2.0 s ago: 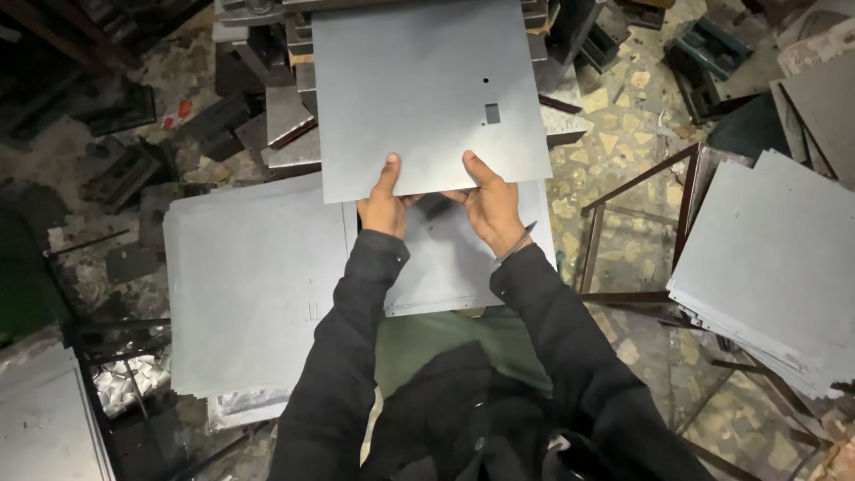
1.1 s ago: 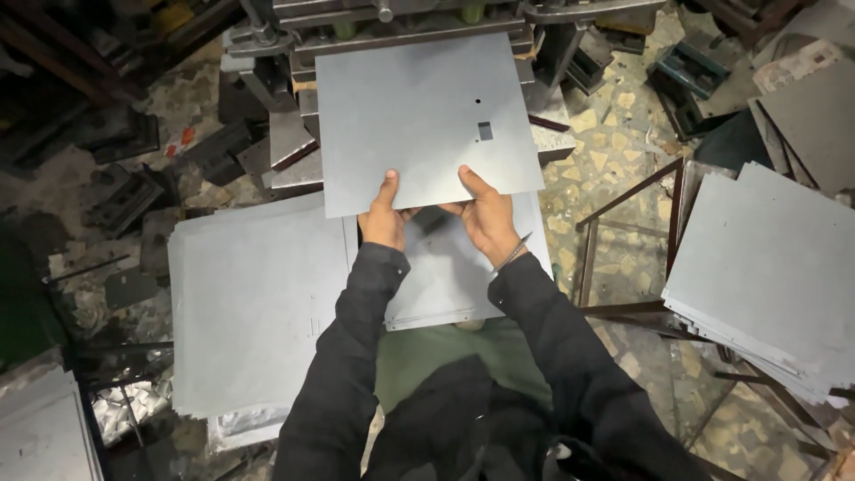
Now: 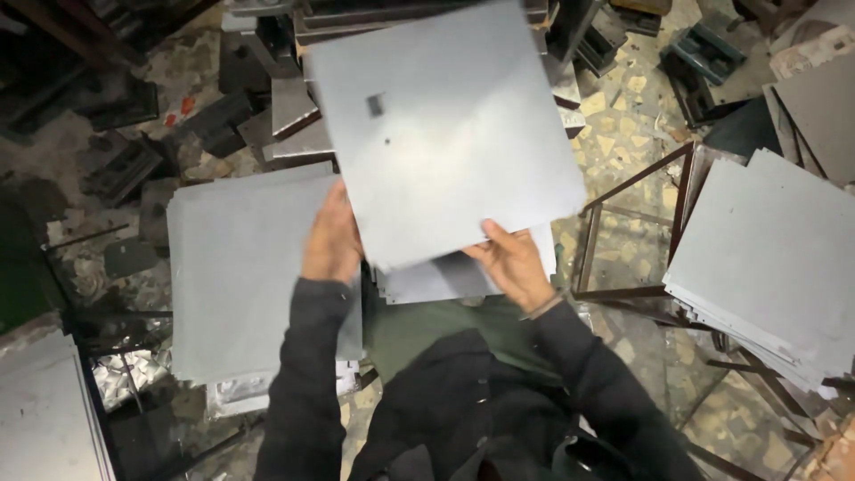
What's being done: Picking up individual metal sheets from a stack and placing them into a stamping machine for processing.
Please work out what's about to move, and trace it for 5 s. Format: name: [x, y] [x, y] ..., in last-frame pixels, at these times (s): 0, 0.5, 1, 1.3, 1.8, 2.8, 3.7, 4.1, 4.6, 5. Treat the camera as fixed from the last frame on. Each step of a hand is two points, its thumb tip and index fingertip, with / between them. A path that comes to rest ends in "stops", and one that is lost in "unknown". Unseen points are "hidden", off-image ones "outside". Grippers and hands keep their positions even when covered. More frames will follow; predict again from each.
grey metal sheet with cutout: [444, 131] [428, 80] [431, 88] [431, 83] [434, 89] [444, 228] stops
grey metal sheet with cutout: [256, 275] [256, 275] [256, 275] [256, 275] [256, 275] [363, 204] [428, 79] [431, 79] [468, 178] [402, 243]
left hand: [341, 191]/[351, 166] [337, 152]/[322, 144] [345, 145]/[339, 138] [347, 139]/[343, 133] [310, 151]/[295, 158] [268, 306]/[282, 285] [357, 124]/[341, 133] [401, 205]/[385, 172] [346, 214]/[350, 206] [307, 180]/[309, 168]
right hand: [490, 229]/[490, 217] [445, 164]/[446, 157] [447, 161]/[445, 159] [449, 154]/[449, 152] [453, 154]/[453, 152] [444, 341]/[429, 302] [465, 150]/[462, 154] [466, 143]/[463, 149] [627, 171]/[570, 164] [538, 224]/[534, 209]

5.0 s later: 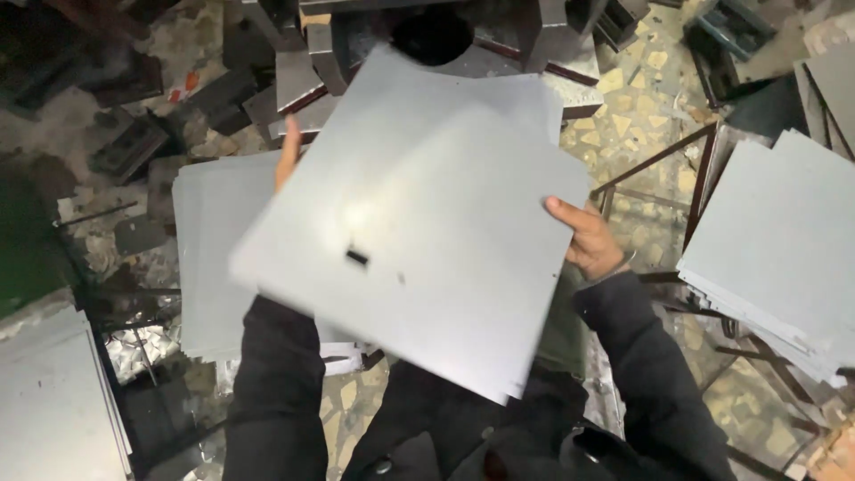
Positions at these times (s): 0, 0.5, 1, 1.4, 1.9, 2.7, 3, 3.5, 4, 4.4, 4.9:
grey metal sheet with cutout: [417, 227] [444, 70] [446, 58] [449, 60] [454, 124] [454, 217] stops
grey metal sheet with cutout: [220, 240] [220, 240] [220, 240] [220, 240] [220, 240] [316, 189] [435, 104] [442, 64] [444, 52] [447, 45] [447, 56]
left hand: [319, 159]/[322, 147] [352, 123]/[355, 108] [356, 102]/[351, 98] [356, 104]/[342, 104] [241, 270]/[193, 279] [268, 303]/[268, 282] [357, 164]/[366, 177] [342, 126]/[345, 135] [348, 114]/[340, 123] [372, 164]/[382, 164] [431, 152]/[424, 141]
right hand: [555, 212]/[551, 196] [508, 141]/[512, 127] [508, 125]/[507, 114] [510, 123]/[509, 112] [493, 227]/[490, 236] [439, 335]/[427, 269] [489, 200]/[485, 194] [476, 149]/[477, 141] [477, 136]/[476, 135] stops

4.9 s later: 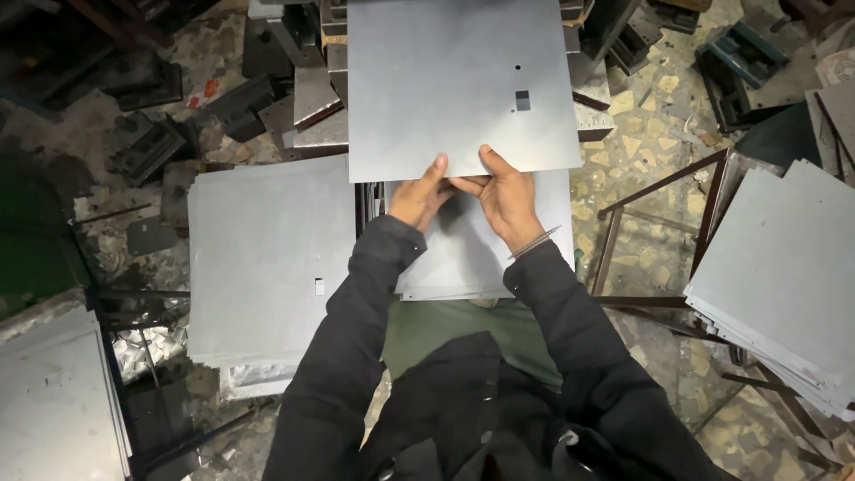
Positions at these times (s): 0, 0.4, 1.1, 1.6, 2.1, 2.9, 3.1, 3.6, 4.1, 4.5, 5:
grey metal sheet with cutout: [461, 72] [463, 74] [464, 115] [438, 269] [457, 97] [453, 71] [451, 72] [467, 132] [432, 230] stops
grey metal sheet with cutout: [274, 258] [274, 258] [274, 258] [274, 258] [274, 258] [274, 258] [274, 258] [274, 258] [213, 268] [442, 119] [466, 83]
left hand: [441, 163]/[434, 152] [438, 149]/[434, 148] [457, 173]/[444, 187] [360, 204]/[364, 180] [355, 151]/[357, 136] [358, 119]/[344, 123] [360, 119]/[345, 122] [209, 297]/[185, 332] [141, 391]/[135, 415] [338, 200]/[343, 192] [364, 156]/[362, 159]
right hand: [487, 150]/[490, 146] [487, 151]/[491, 148] [584, 199]/[558, 183] [565, 239]/[562, 223] [521, 172]/[519, 161] [513, 134]/[504, 129] [512, 129]/[500, 128] [498, 239]/[500, 259] [482, 290]/[471, 304] [491, 213]/[481, 210] [508, 167]/[521, 179]

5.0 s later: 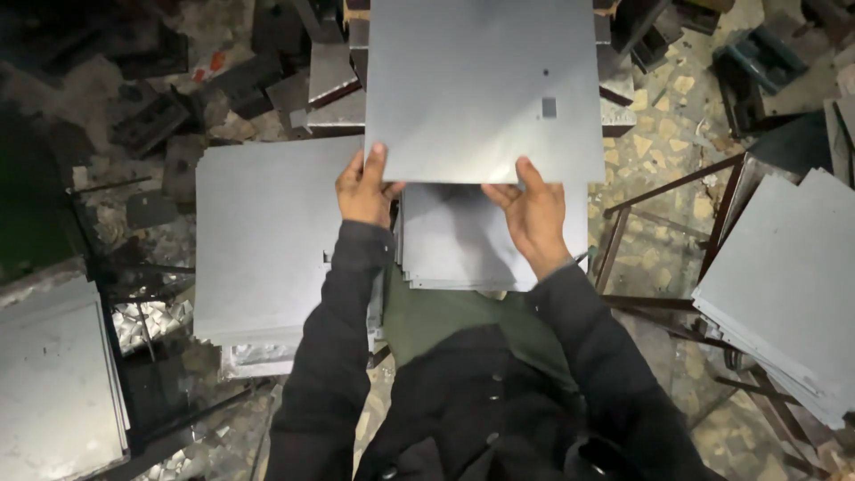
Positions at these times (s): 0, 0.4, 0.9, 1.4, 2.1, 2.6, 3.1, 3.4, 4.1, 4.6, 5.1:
grey metal sheet with cutout: [484, 72] [476, 52] [479, 50] [484, 51] [464, 239] [488, 88] [479, 50] [484, 53] [488, 70] [484, 215] [484, 215]
grey metal sheet with cutout: [278, 238] [278, 238] [278, 238] [278, 238] [278, 238] [278, 238] [278, 238] [278, 238] [260, 275] [253, 221] [489, 68]
left hand: [376, 144]/[372, 147] [370, 124]/[369, 123] [370, 155]/[381, 150] [453, 151]/[442, 143] [374, 169]/[377, 148] [380, 154]/[383, 137] [382, 112]/[381, 106] [383, 119]/[385, 113] [195, 353]/[202, 361] [171, 353]/[169, 332] [375, 150]/[373, 145]
right hand: [523, 162]/[534, 175] [516, 137]/[520, 145] [517, 138]/[522, 143] [524, 136]/[527, 142] [629, 186]/[594, 181] [514, 188]/[512, 175] [509, 132]/[505, 127] [511, 137]/[509, 129] [506, 170]/[502, 178] [512, 268]/[490, 293] [523, 156]/[524, 150]

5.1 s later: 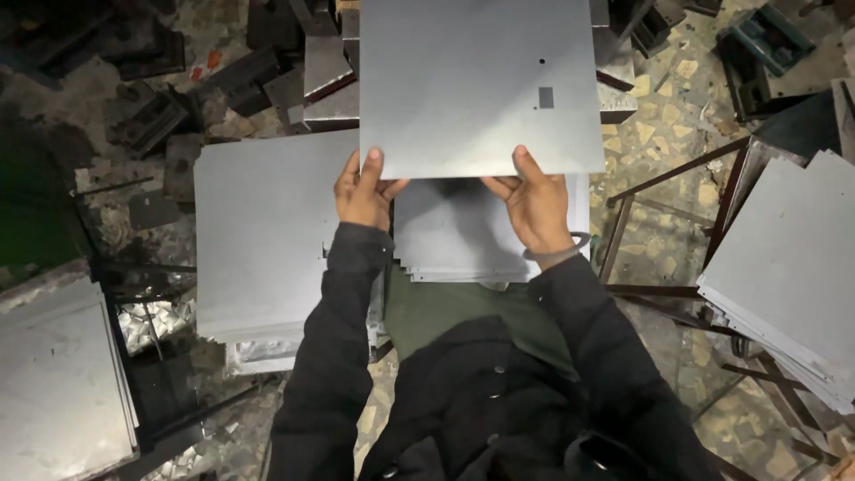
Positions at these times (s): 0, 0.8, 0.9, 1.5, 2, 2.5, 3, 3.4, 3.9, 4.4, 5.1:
grey metal sheet with cutout: [480, 67] [490, 39] [492, 39] [515, 134] [458, 192] [486, 71] [488, 45] [488, 47] [491, 44] [491, 46] [492, 64]
left hand: [372, 148]/[370, 143] [340, 149]/[374, 144] [374, 154]/[392, 151] [420, 193]/[402, 165] [331, 149]/[358, 128] [376, 132]/[377, 117] [367, 110]/[371, 110] [372, 113]/[375, 113] [375, 108]/[376, 108] [374, 110]/[376, 110] [338, 130]/[336, 128]
right hand: [522, 153]/[523, 147] [521, 123]/[525, 123] [521, 123]/[527, 123] [626, 181]/[595, 174] [586, 203]/[582, 188] [535, 146]/[536, 133] [538, 121]/[541, 107] [535, 121]/[542, 106] [538, 118]/[544, 104] [538, 119]/[540, 106] [500, 154]/[501, 148]

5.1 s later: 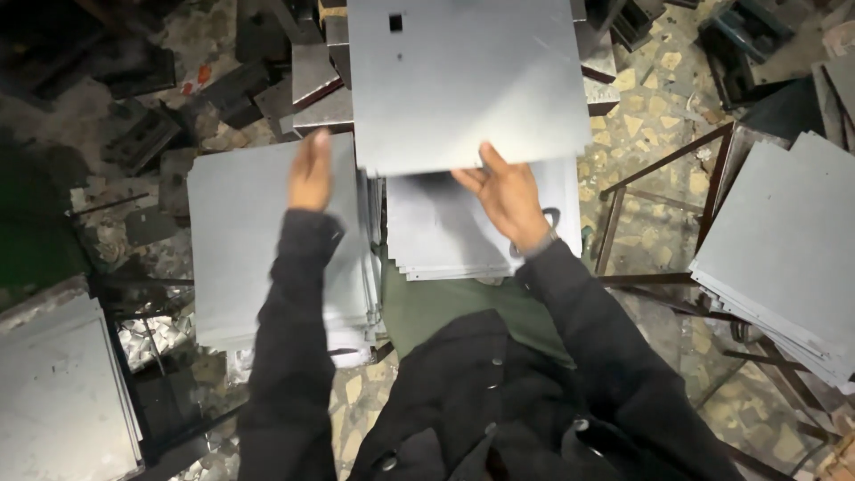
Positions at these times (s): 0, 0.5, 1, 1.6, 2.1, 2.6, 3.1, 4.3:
grey metal sheet with cutout: [468, 60] [488, 166] [463, 206] stops
grey metal sheet with cutout: [254, 240] [254, 240] [242, 254] [320, 146] [454, 65] [459, 42] stops
left hand: [325, 134]/[324, 133] [183, 370]/[189, 359] [162, 339]/[177, 336] [246, 264]/[248, 246] [381, 151]/[373, 141] [389, 122]/[381, 124] stops
right hand: [485, 150]/[486, 144] [514, 248]/[495, 265] [511, 248]/[492, 262] [438, 300]/[429, 246] [493, 137]/[492, 135] [498, 110]/[491, 115] [497, 107]/[492, 112] [498, 110]/[497, 111]

